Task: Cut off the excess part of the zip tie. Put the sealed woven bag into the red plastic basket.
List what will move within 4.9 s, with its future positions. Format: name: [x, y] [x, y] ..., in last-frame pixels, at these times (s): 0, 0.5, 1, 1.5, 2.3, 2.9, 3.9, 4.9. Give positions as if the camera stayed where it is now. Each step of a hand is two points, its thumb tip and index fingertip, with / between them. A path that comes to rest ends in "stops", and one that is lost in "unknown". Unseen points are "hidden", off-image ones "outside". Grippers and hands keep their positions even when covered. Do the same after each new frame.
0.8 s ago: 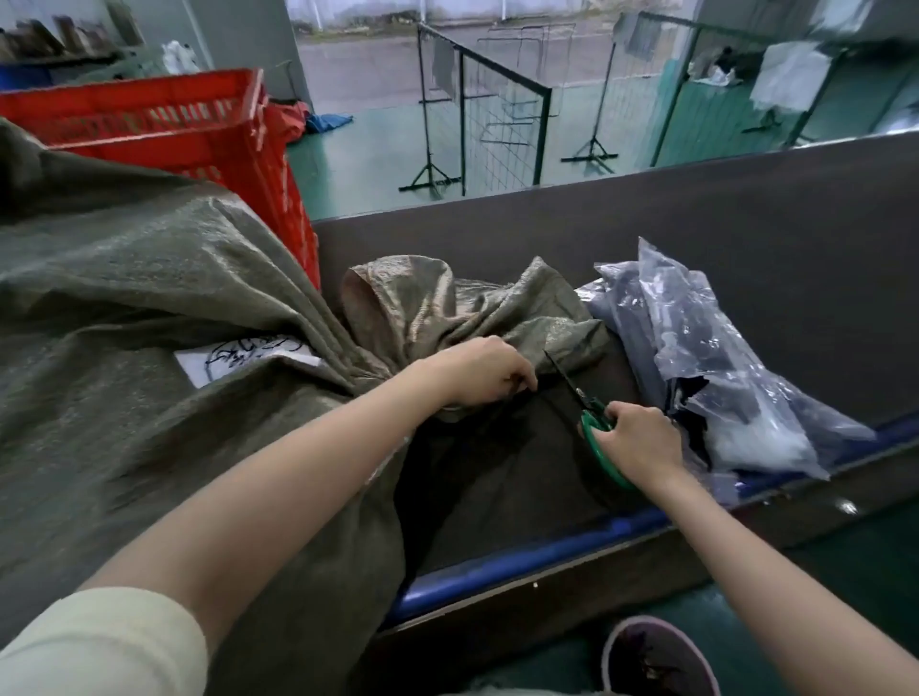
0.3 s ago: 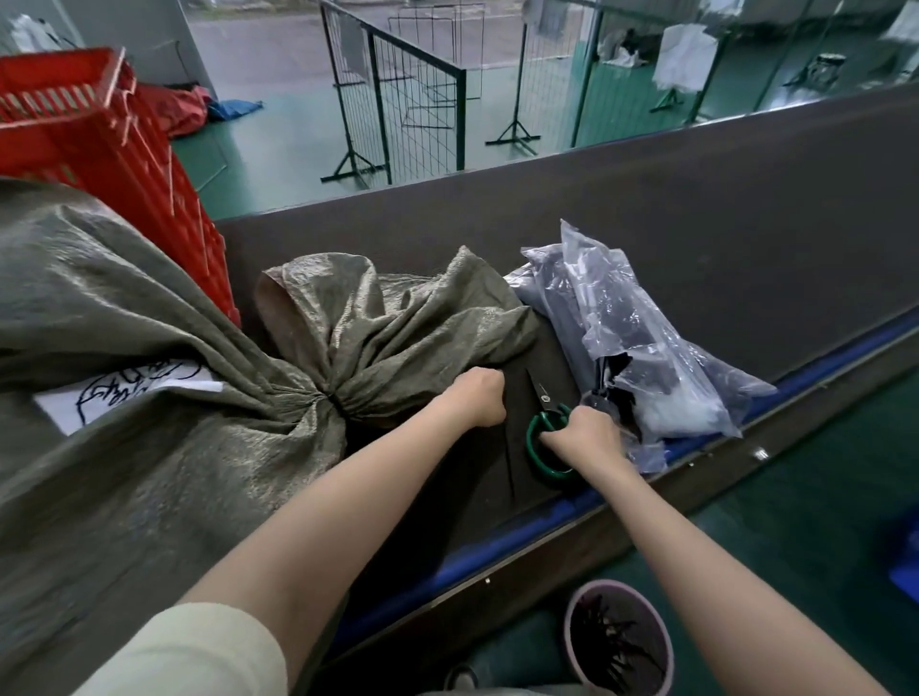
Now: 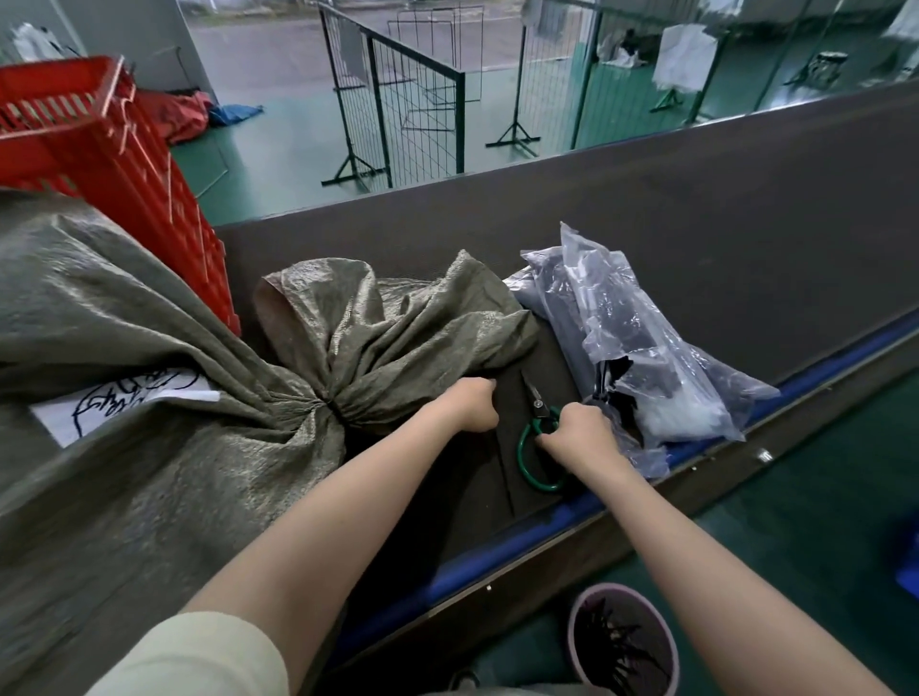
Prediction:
green-handled scissors: [541, 423] [511, 415] [511, 415] [511, 415] hidden hidden hidden hidden
gray-green woven bag with white label: [172, 423] [172, 423] [76, 470] outside [3, 358] [19, 405] outside outside
black zip tie offcut: [504, 471] [493, 433] [481, 393] hidden hidden hidden hidden hidden
left hand: [485, 412]/[489, 385] [401, 356]/[389, 345] [289, 364]/[254, 353] [8, 194]/[7, 220] outside outside unknown
right hand: [543, 433]/[564, 433] [441, 419]/[445, 420] [334, 359]/[334, 348] [103, 234]/[128, 271] outside outside outside unknown

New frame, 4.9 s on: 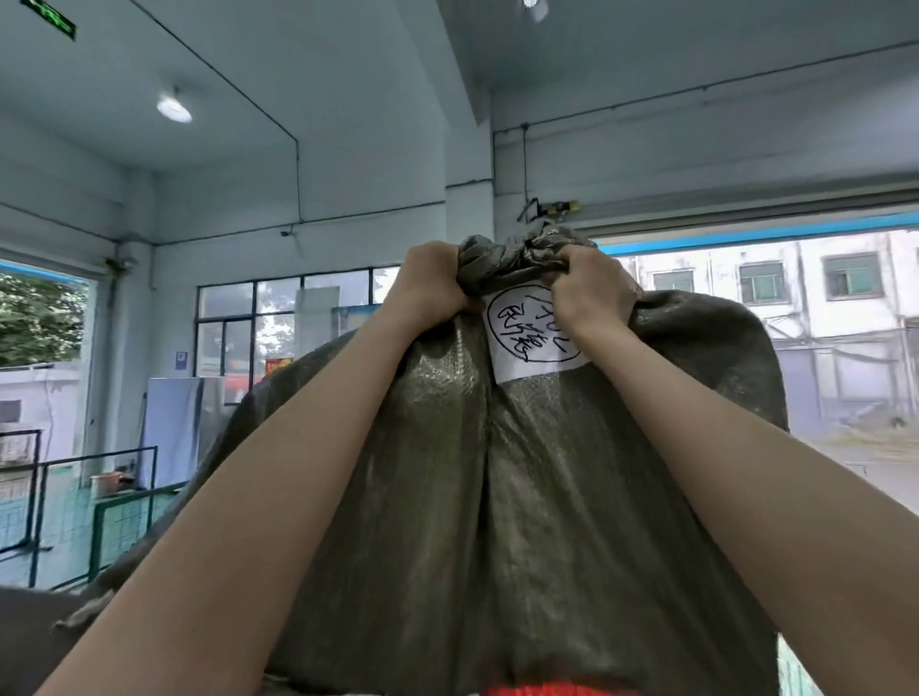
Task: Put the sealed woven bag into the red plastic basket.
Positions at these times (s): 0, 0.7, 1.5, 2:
gray-green woven bag with white label: [495, 481] [493, 487] [538, 590] [536, 590]
left hand: [484, 301]/[466, 286] [451, 404]/[454, 404] [469, 588]/[463, 561] [459, 572]/[455, 535]
right hand: [557, 266]/[548, 269] [532, 368]/[522, 357] [511, 580]/[518, 568] [527, 576]/[526, 550]

